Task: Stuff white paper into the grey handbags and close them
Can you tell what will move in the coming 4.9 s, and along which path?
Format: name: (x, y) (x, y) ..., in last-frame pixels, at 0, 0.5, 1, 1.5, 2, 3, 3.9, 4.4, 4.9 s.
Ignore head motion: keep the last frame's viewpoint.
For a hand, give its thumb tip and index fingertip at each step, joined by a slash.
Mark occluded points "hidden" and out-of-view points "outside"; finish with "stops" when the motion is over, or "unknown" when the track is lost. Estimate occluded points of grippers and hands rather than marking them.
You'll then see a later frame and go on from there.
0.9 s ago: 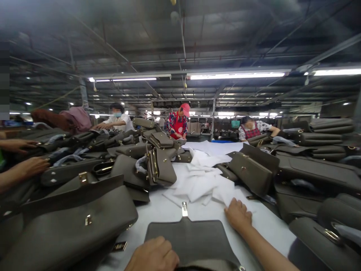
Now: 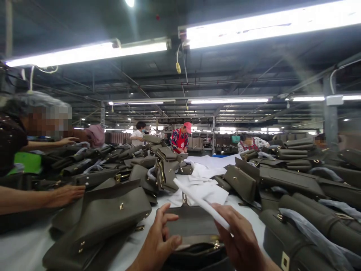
grey handbag with gold clasp: (195, 248) (195, 248) (195, 248) (195, 248) (195, 248) outside outside outside outside
white stuffing paper sheet: (200, 203) (175, 230) (172, 236) (170, 239) (174, 238) (200, 229) (202, 233) (208, 248) (209, 246)
left hand: (179, 231)/(170, 205) (185, 261)/(181, 226) (180, 254)/(176, 230) (176, 251)/(174, 231) (177, 247)/(173, 224) outside outside/(182, 270) (176, 260)/(181, 267) outside
right hand: (220, 224)/(210, 204) (186, 258)/(179, 254) (184, 242)/(188, 225) (180, 246)/(177, 230) (186, 238)/(182, 226) (206, 229)/(211, 226) (210, 235)/(212, 225) (214, 247)/(218, 243) (216, 245)/(220, 241)

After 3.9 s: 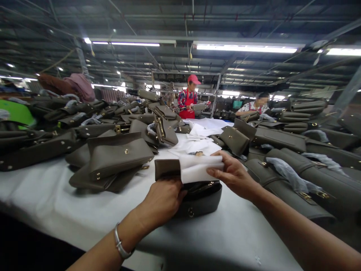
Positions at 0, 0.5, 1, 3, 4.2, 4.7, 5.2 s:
grey handbag with gold clasp: (191, 192) (189, 193) (193, 197) (178, 203) (185, 196) (188, 191) (191, 185)
white stuffing paper sheet: (200, 169) (203, 179) (204, 177) hidden hidden hidden hidden
left hand: (183, 191)/(181, 191) (177, 185)/(180, 189) (179, 199)/(181, 195) (178, 200)/(176, 201) (179, 201)/(175, 203) (177, 198)/(174, 199) (179, 196)/(175, 198)
right hand: (208, 169)/(210, 163) (208, 178)/(211, 176) (211, 176)/(214, 175) (187, 195)/(186, 194) unknown

